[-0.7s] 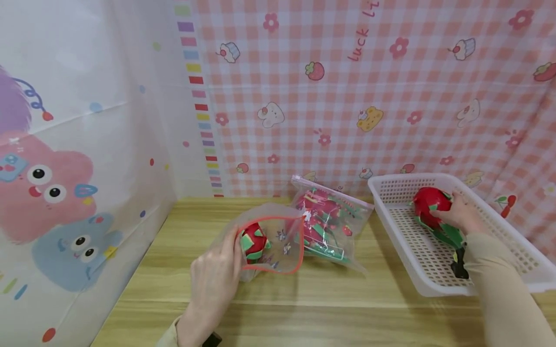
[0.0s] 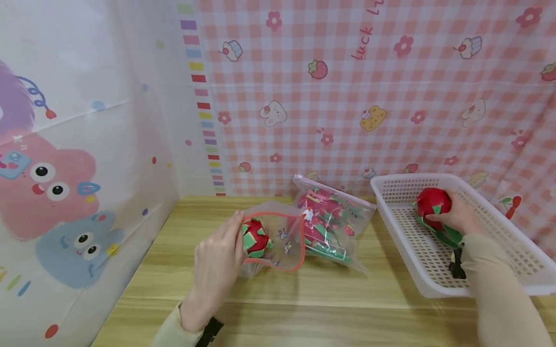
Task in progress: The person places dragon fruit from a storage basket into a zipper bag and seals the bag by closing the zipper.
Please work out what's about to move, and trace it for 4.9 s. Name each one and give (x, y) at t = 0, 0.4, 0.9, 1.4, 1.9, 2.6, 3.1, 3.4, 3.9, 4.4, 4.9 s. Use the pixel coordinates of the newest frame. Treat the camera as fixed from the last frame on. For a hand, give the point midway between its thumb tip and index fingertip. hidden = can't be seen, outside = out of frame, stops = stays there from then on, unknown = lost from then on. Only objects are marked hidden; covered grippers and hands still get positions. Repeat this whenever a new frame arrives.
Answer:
red toy dragon fruit with green leaves: (435, 207) (438, 205) (423, 182) (367, 196) (315, 232) (276, 253) (279, 241) (275, 239) (279, 237) (273, 232) (250, 228)
clear bag with red zipper: (269, 238) (268, 237) (268, 238) (266, 238) (264, 238) (246, 241) (251, 242) (250, 252) (254, 241) (257, 240) (261, 243)
left hand: (244, 219) (245, 215) (243, 216) (242, 216) (242, 216) (243, 215) (246, 220) (248, 219) (244, 221) (240, 236) (228, 223)
right hand: (427, 201) (428, 196) (416, 174) (367, 189) (316, 219) (281, 234) (281, 224) (280, 216) (281, 222) (283, 220) (271, 214)

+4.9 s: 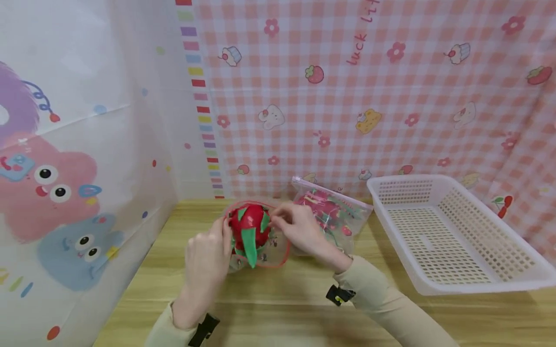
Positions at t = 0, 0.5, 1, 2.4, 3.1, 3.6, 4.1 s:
red toy dragon fruit with green leaves: (250, 227) (259, 263) (259, 263) (260, 224) (264, 223) (267, 230) (266, 223)
clear bag with red zipper: (261, 243) (249, 256) (248, 258) (239, 225) (243, 229) (245, 232) (242, 223)
left hand: (228, 223) (234, 223) (235, 231) (195, 212) (198, 201) (201, 201) (199, 197)
right hand: (270, 214) (287, 256) (280, 261) (284, 189) unknown

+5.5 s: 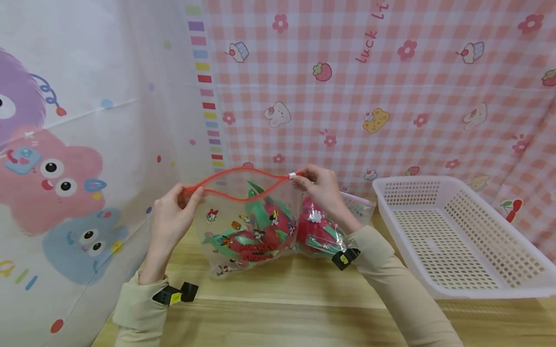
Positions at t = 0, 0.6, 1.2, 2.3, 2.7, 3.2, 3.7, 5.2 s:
red toy dragon fruit with green leaves: (272, 223) (278, 232) (299, 262) (303, 279) (303, 279) (304, 274) (306, 266) (293, 277)
clear bag with red zipper: (252, 226) (258, 239) (284, 269) (285, 276) (286, 276) (285, 276) (283, 272) (281, 276)
left hand: (204, 189) (228, 213) (267, 254) (282, 278) (283, 266) (293, 277) (291, 265) (272, 249)
right hand: (292, 177) (303, 186) (331, 228) (330, 308) (328, 311) (320, 293) (291, 281) (325, 266)

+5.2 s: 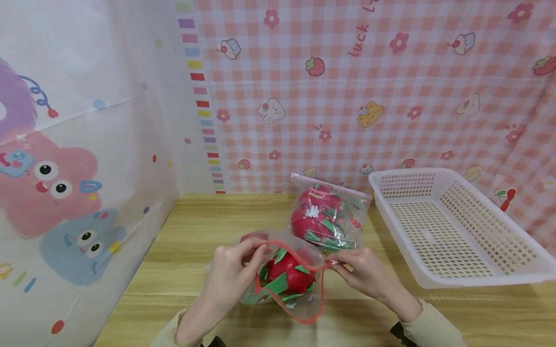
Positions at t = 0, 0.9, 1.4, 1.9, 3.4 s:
red toy dragon fruit with green leaves: (290, 272) (279, 241) (268, 229) (275, 236) hidden
clear bag with red zipper: (278, 271) (257, 244) (243, 225) (235, 216) hidden
left hand: (269, 245) (212, 228) (190, 197) (280, 185) unknown
right hand: (322, 260) (313, 209) (297, 186) (285, 186) unknown

